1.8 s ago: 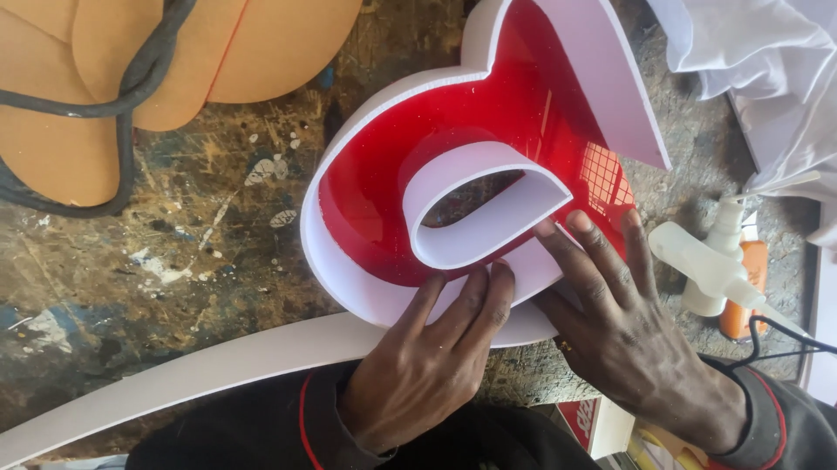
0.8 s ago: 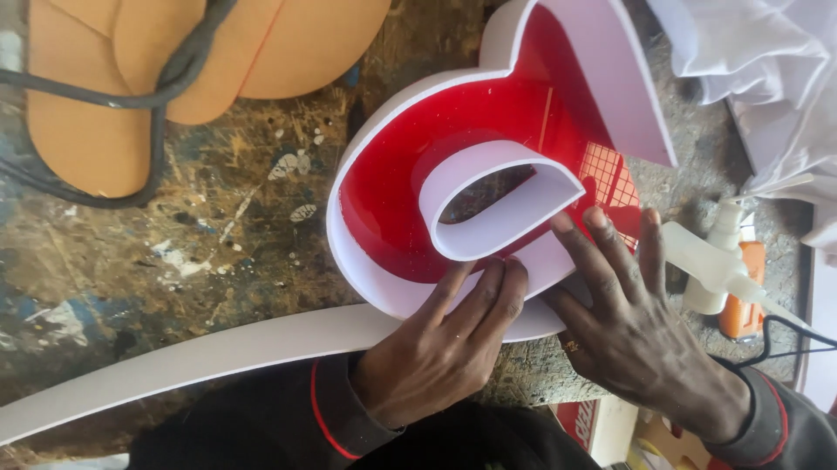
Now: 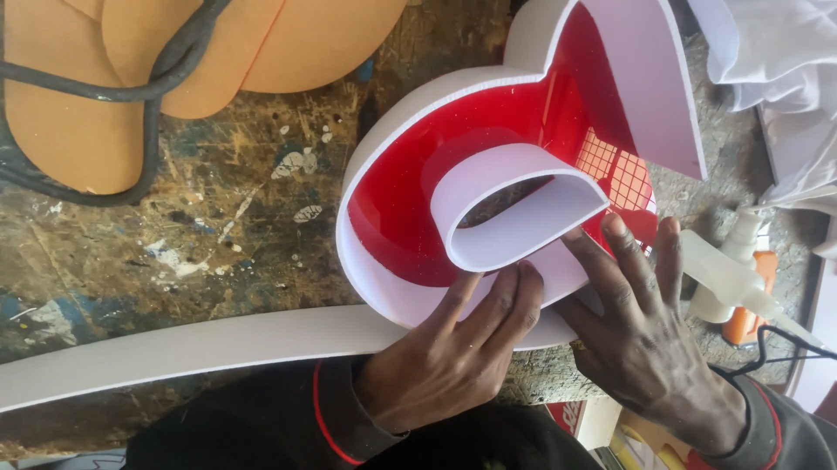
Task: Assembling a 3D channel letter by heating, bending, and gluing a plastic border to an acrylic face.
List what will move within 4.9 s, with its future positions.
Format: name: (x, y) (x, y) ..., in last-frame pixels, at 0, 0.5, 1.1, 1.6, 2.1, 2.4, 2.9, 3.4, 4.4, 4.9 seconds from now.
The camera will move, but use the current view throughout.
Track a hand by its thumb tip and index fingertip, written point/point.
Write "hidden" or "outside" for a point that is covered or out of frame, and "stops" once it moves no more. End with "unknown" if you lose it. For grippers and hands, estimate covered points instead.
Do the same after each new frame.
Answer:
red acrylic letter with white border: (521, 176) (520, 177) (512, 176) (521, 201) (533, 228) (532, 229) (540, 230) (543, 220) (532, 198) (531, 198)
long white plastic strip: (255, 338) (258, 340) (245, 341) (195, 374) (187, 423) (191, 423) (241, 422) (243, 418) (213, 379) (213, 378)
translucent glue bottle with long nozzle: (719, 272) (719, 272) (719, 272) (719, 272) (611, 355) (596, 422) (542, 397) (550, 405) (589, 384) (558, 394)
left hand: (520, 326)/(518, 282) (519, 328)/(521, 275) (514, 320)/(514, 286) (490, 309)/(492, 295) (474, 315)/(493, 309) (465, 311)/(489, 311) (481, 317)/(496, 313) (483, 314)/(498, 312) (463, 302)/(482, 306) (461, 301)/(482, 305)
right hand: (592, 318)/(547, 289) (595, 315)/(545, 284) (616, 370)/(632, 364) (723, 340)/outside (607, 406)/(653, 363) (612, 466)/(629, 431) (550, 433)/(576, 415) (560, 441)/(587, 422) (591, 414)/(622, 396) (559, 425)/(591, 408)

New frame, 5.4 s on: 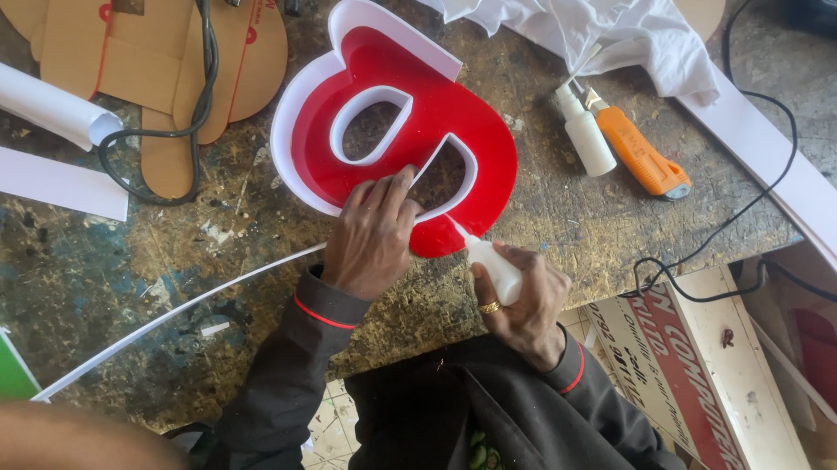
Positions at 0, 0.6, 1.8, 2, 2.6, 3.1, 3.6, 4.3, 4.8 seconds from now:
long white plastic strip: (229, 285) (218, 290) (214, 292) (215, 294) (213, 294) (206, 293) (201, 292) (240, 251) (261, 255)
translucent glue bottle with long nozzle: (496, 272) (554, 242) (513, 66) stops
small white spray bottle: (586, 133) (586, 133) (566, 223) (548, 228) (520, 254) (503, 257) (549, 182) (567, 159) (567, 159)
left hand: (397, 222)/(408, 217) (396, 224)/(409, 215) (400, 222)/(408, 213) (403, 222)/(408, 213) (405, 220)/(406, 214) (396, 221)/(406, 213) (391, 224)/(406, 211) (402, 200)/(402, 175) (399, 193)/(401, 176)
right hand: (476, 269)/(498, 251) (531, 241)/(562, 223) (588, 183)/(547, 230) (551, 192)/(537, 240) (518, 228)/(524, 272) (499, 231)/(503, 274) (557, 161)/(537, 195) (475, 172)/(494, 208) (499, 215)/(444, 195)

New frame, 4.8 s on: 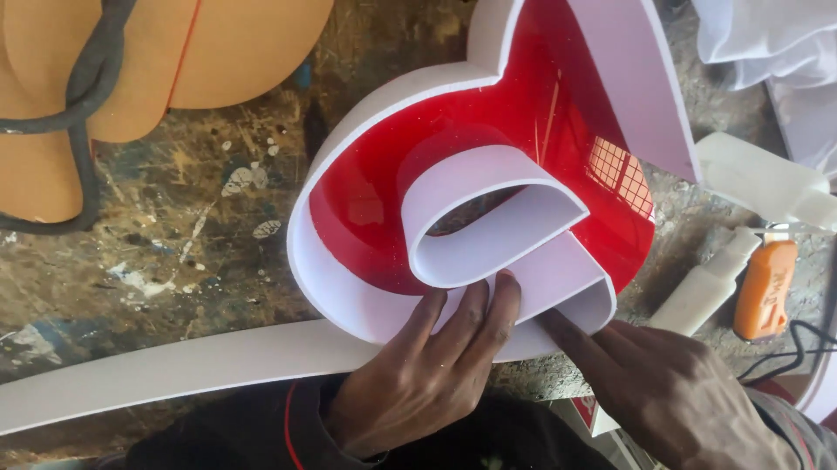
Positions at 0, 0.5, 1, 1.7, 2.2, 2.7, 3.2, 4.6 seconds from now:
red acrylic letter with white border: (490, 180) (485, 182) (475, 179) (476, 178) (478, 176) (478, 169) (479, 166) (492, 170)
left hand: (500, 335)/(500, 285) (494, 331)/(493, 281) (494, 326)/(489, 289) (500, 317)/(499, 288) (510, 330)/(507, 285) stops
right hand: (599, 350)/(543, 312) (634, 351)/(535, 307) (621, 350)/(533, 305) (622, 339)/(544, 302) (615, 340)/(540, 302) (624, 344)/(539, 297) (627, 336)/(539, 291) (564, 311)/(544, 318)

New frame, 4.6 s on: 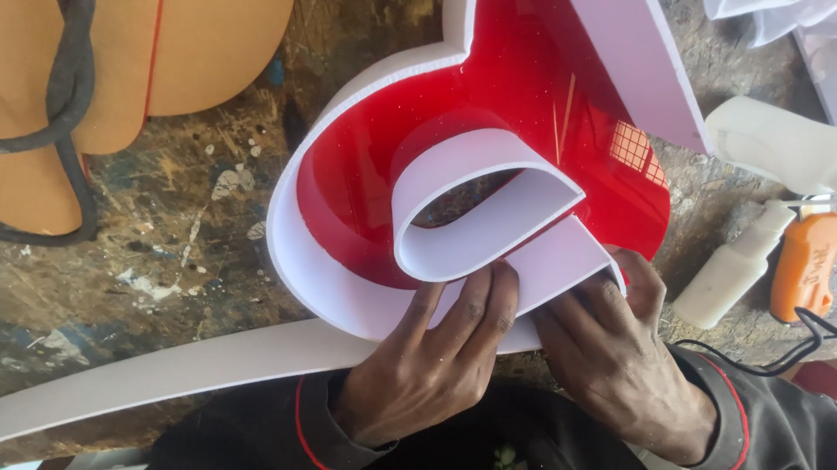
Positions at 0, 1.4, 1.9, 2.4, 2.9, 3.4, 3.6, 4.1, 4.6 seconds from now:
red acrylic letter with white border: (484, 163) (484, 159) (487, 176) (514, 233) (503, 199) (499, 201) (506, 198) (510, 196) (509, 192)
long white plastic strip: (235, 356) (224, 384) (196, 405) (177, 465) (138, 425) (151, 423) stops
translucent glue bottle with long nozzle: (774, 144) (774, 144) (774, 144) (774, 144) (834, 283) (567, 396) (558, 407) (556, 423) (555, 432)
left hand: (503, 323)/(497, 274) (476, 313)/(473, 301) (457, 319)/(474, 317) (445, 318)/(481, 317) (443, 308)/(471, 302) (447, 302)/(473, 303) (445, 302)/(476, 303) stops
right hand: (567, 306)/(547, 313) (568, 315)/(542, 312) (535, 318)/(528, 303) (559, 381)/(580, 363) (815, 333)/outside (543, 400)/(584, 385) (535, 415)/(575, 398) (532, 431)/(570, 411) (532, 441)/(569, 418)

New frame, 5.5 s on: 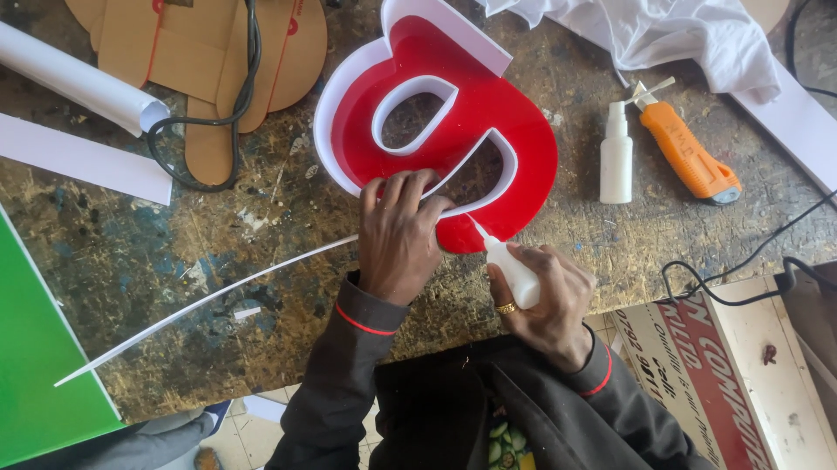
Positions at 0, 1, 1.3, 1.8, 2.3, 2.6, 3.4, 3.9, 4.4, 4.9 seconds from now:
red acrylic letter with white border: (438, 127) (440, 128) (441, 134) (441, 129) (452, 134) (456, 159) (466, 150) (479, 149) (487, 157) (494, 150)
long white plastic strip: (242, 282) (238, 285) (232, 293) (236, 279) (191, 212) (190, 214) (217, 204) (256, 202) (270, 217) (269, 215)
translucent glue bottle with long nozzle: (513, 273) (611, 150) (583, 66) stops
left hand: (429, 218)/(447, 210) (428, 222)/(443, 213) (430, 219)/(446, 209) (426, 220)/(442, 208) (409, 211)/(429, 207) (419, 228)/(431, 225) (417, 224)/(426, 227) (390, 209)/(359, 205) (371, 208)/(373, 207) (372, 200)/(373, 203)
right hand: (489, 269)/(511, 250) (603, 159)/(637, 146) (568, 86)/(611, 40) (525, 213)/(529, 198) (504, 272)/(509, 259) (509, 293)/(516, 271) (446, 245)/(452, 240) (460, 240)/(463, 243) (482, 261)/(466, 248) (491, 254)/(465, 237)

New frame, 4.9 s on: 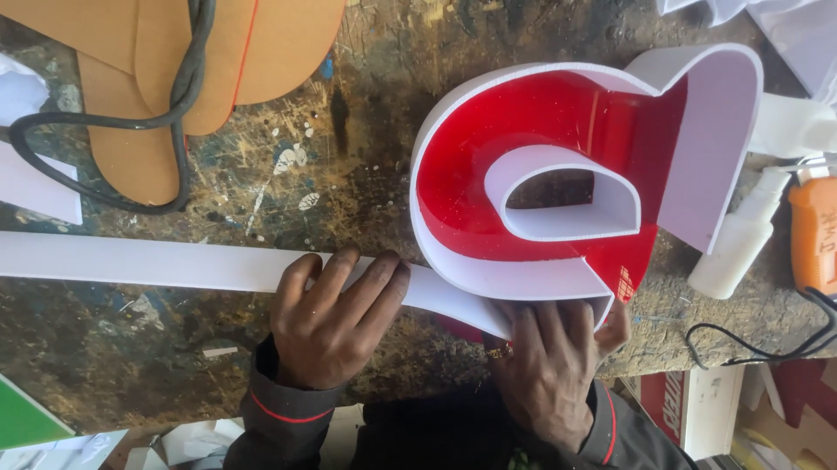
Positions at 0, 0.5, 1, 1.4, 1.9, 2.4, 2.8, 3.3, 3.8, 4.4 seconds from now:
red acrylic letter with white border: (569, 189) (577, 191) (577, 191) (584, 190) (580, 188) (581, 185) (579, 181) (581, 180) stops
long white plastic strip: (242, 269) (243, 267) (248, 332) (293, 384) (333, 407) (334, 409) (332, 421) (336, 405) (323, 390) (330, 381)
left hand: (394, 263)/(395, 264) (400, 259)/(397, 262) (410, 279)/(411, 274) (416, 291)/(420, 285) (433, 294)/(428, 289) (428, 295)/(430, 287) (433, 296)/(430, 292) (434, 301)/(443, 276) (441, 290)/(447, 282) (441, 287)/(446, 272)
right hand: (536, 334)/(508, 308) (469, 302)/(519, 282) (481, 288)/(511, 283) (494, 280)/(508, 285) (481, 285)/(503, 286) (469, 297)/(500, 289) (468, 300)/(492, 285) (470, 311)/(493, 287) (529, 305)/(501, 297) (500, 288)/(494, 287)

